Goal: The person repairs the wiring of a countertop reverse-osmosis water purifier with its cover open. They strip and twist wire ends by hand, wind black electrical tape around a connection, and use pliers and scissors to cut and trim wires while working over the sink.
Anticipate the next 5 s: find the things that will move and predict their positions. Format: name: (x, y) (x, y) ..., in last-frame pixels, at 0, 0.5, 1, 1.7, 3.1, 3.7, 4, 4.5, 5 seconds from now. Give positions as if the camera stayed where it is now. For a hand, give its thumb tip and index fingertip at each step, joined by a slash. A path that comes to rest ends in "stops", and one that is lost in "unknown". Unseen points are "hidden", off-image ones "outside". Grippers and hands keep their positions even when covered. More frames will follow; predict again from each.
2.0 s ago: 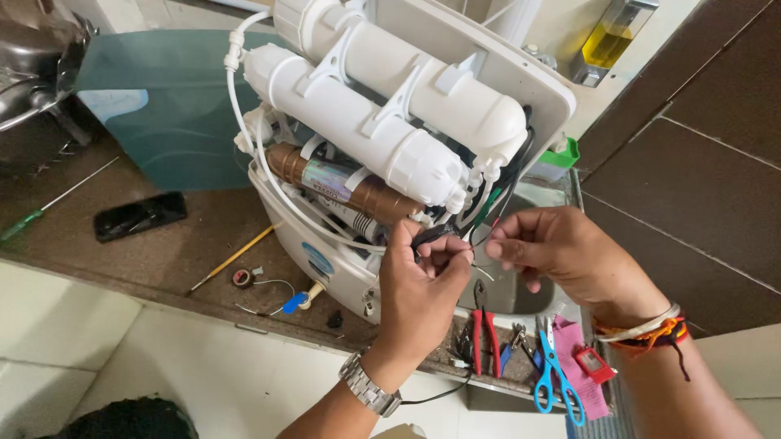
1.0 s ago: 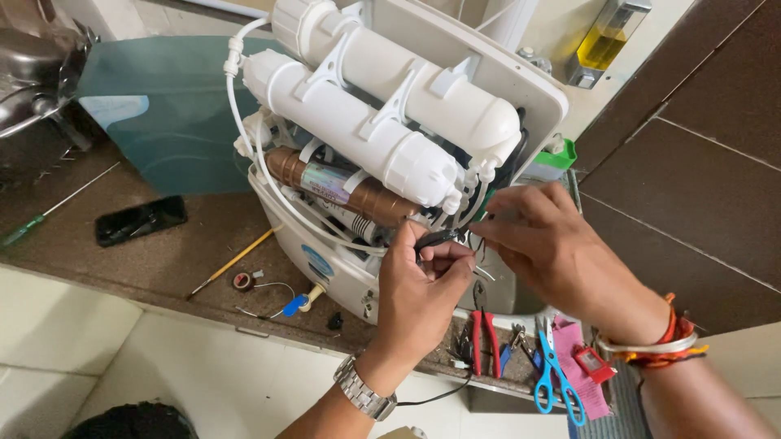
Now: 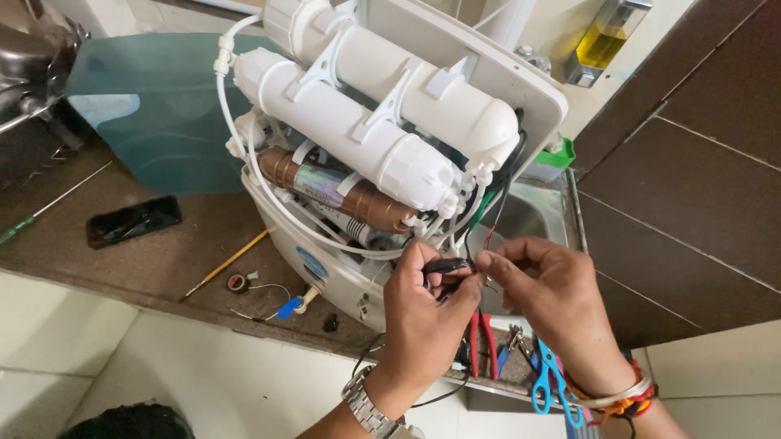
black power adapter with cord: (449, 266) (460, 275) (468, 412) (357, 416) (333, 385) (368, 210) (335, 205) (353, 274) (342, 237)
white wire with green-taped sleeve: (470, 244) (470, 244) (470, 244) (470, 244) (481, 4) (420, 101) (424, 74) (495, 100) (565, 139)
black cable with red lead: (497, 219) (507, 216) (551, 189) (527, 199) (509, 202) stops
left hand: (480, 275)/(452, 274) (494, 286)/(466, 284) (491, 350)/(459, 337) (357, 366)/(331, 363) (327, 248)/(273, 250) (433, 19)/(381, 18) (411, 51)/(381, 46) (417, 174)/(397, 164) (375, 121)/(337, 119)
right hand: (487, 258)/(489, 268) (507, 254)/(494, 258) (600, 216)/(584, 226) (525, 247)/(525, 240) (507, 71)/(504, 81) (443, 130)/(453, 126) (478, 133)/(470, 108) (567, 41)/(538, 44) (650, 32)/(622, 43)

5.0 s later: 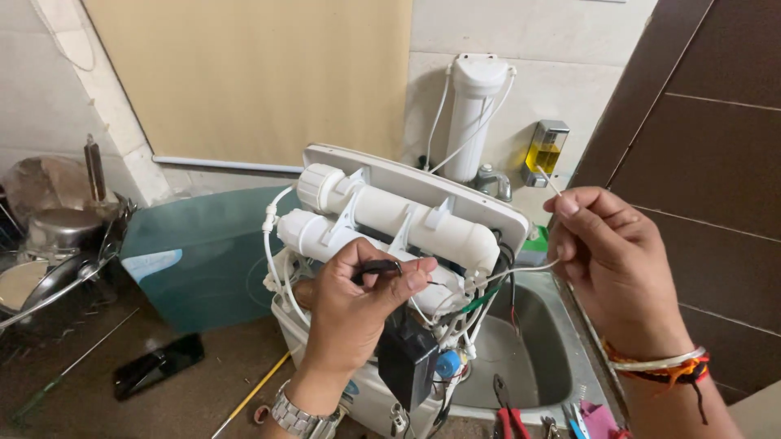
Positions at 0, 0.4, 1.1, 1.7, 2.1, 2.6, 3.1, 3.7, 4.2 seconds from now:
black power adapter with cord: (406, 356) (333, 325) (325, 316) (339, 314) (344, 322) (330, 319) stops
blue-handled wire stripper: (550, 429) (550, 429) (550, 429) (550, 429) (550, 429) (550, 429) (550, 429) outside (611, 393)
white wire with green-taped sleeve: (537, 266) (437, 266) (387, 284) (369, 279) stops
left hand: (416, 273)/(390, 274) (379, 235)/(366, 233) (374, 228)/(354, 232) (371, 224)/(345, 229) (384, 227)/(372, 233) (371, 227)/(354, 232) (378, 227)/(361, 233) stops
right hand: (563, 203)/(551, 208) (507, 235)/(495, 233) (438, 258)/(437, 247) (462, 253)/(466, 230) (543, 423)/(568, 416) outside outside outside (623, 343)/(622, 340)

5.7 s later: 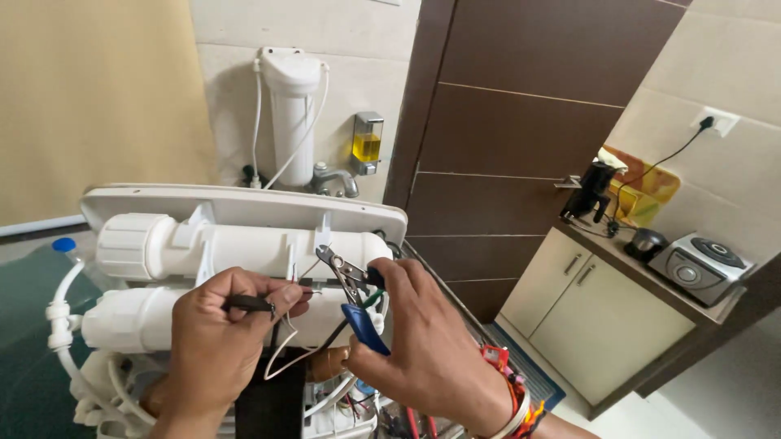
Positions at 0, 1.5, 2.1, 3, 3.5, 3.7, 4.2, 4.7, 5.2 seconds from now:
black power adapter with cord: (271, 396) (275, 405) (262, 434) (276, 426) (274, 431) (272, 437) (270, 433) (277, 433) (276, 433)
blue-handled wire stripper: (355, 296) (349, 298) (363, 319) (351, 331) (346, 338) (346, 336) (350, 337) (344, 344) (349, 337)
white wire with green-taped sleeve: (284, 351) (283, 358) (281, 365) (278, 383) (281, 389) (279, 392) (278, 394) (285, 396) (285, 383)
left hand: (291, 292)/(270, 312) (294, 300)/(272, 308) (295, 306)/(280, 311) (299, 321)/(262, 340) (305, 325)/(267, 346) (303, 327)/(268, 347) (305, 328)/(267, 346) (312, 331)/(271, 351) (300, 318)/(267, 339)
right hand: (355, 351)/(382, 268) (365, 341)/(375, 279) (389, 323)/(405, 269) (385, 360)/(386, 285) (383, 360)/(382, 290) (386, 365)/(387, 301) (390, 359)/(390, 294) (385, 353)/(386, 298) (385, 349)/(392, 290)

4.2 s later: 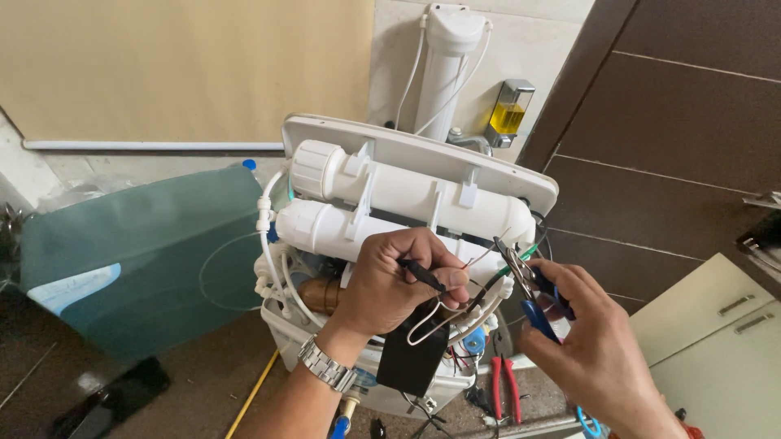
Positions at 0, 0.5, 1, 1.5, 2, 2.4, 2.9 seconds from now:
black power adapter with cord: (412, 351) (418, 353) (418, 353) (415, 377) (413, 383) (424, 377) (424, 398)
blue-handled wire stripper: (527, 289) (524, 293) (524, 288) (525, 288) (684, 264) (580, 338) (529, 385)
white wire with green-taped sleeve: (425, 322) (429, 326) (432, 316) (438, 333) (429, 351) (428, 350) (431, 355)
left hand: (459, 274)/(422, 279) (464, 279)/(424, 285) (455, 264)/(424, 274) (456, 274)/(440, 269) (451, 297)/(423, 305) (447, 290)/(426, 297) (446, 297)/(420, 304)
right hand: (522, 332)/(533, 271) (519, 324)/(530, 273) (518, 320)/(537, 267) (514, 323)/(531, 275) (660, 266)/(672, 239) (553, 353)/(592, 324) (514, 391)/(544, 377)

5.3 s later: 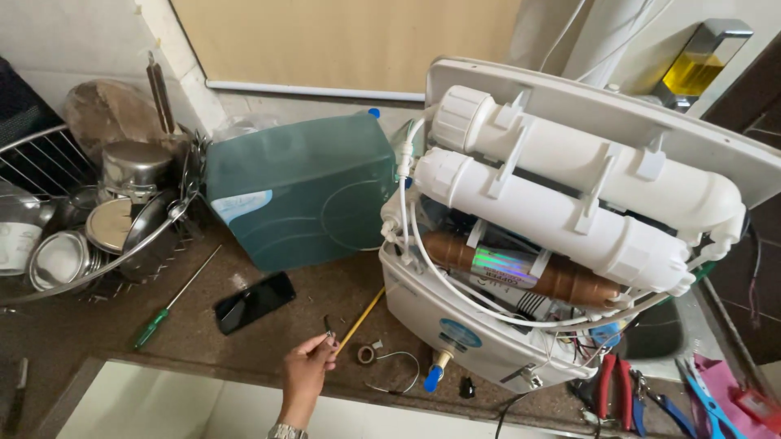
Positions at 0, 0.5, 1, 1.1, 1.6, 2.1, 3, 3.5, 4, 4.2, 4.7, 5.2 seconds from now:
black power adapter with cord: hidden hidden hidden hidden outside outside (590, 424) (553, 420) (551, 416) (561, 414) (566, 413) (551, 410)
white wire with green-taped sleeve: hidden hidden hidden hidden hidden (596, 357) (600, 382) (574, 403) (580, 370) (592, 384) (608, 368) (682, 385)
strip of black electrical tape: (328, 327) (335, 338) (351, 346) stops
left hand: (330, 339)/(333, 335) (320, 341)/(318, 337) (530, 421)/(542, 398) (583, 429)/(584, 417) (546, 434)/(547, 415) (471, 395)/(475, 391) (605, 361)/(595, 350) (551, 373)/(545, 364) (557, 363)/(552, 353) (565, 356)/(561, 337) (548, 336)/(548, 330) (541, 331)/(539, 331)

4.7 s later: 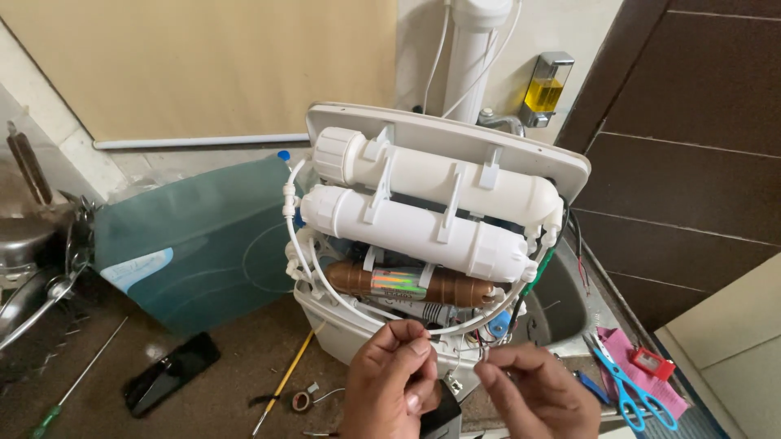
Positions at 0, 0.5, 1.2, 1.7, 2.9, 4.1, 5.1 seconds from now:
black power adapter with cord: (442, 412) (428, 414) (433, 415) (439, 404) (448, 394) (418, 325) (387, 389)
white wire with green-taped sleeve: (480, 362) (539, 363) (511, 361) (499, 365) (463, 342) (477, 288) (450, 328)
left hand: (421, 343)/(422, 338) (413, 341)/(414, 340) (429, 341)/(432, 342) (438, 335)/(439, 335) (448, 340)/(456, 334) (482, 223)/(483, 231) (443, 318)/(436, 311)
right hand: (490, 374)/(493, 359) (566, 341)/(563, 328) (530, 345)/(524, 336) (510, 370)/(509, 361) (468, 362)/(468, 351) (498, 243)/(497, 218) (463, 327)/(459, 311)

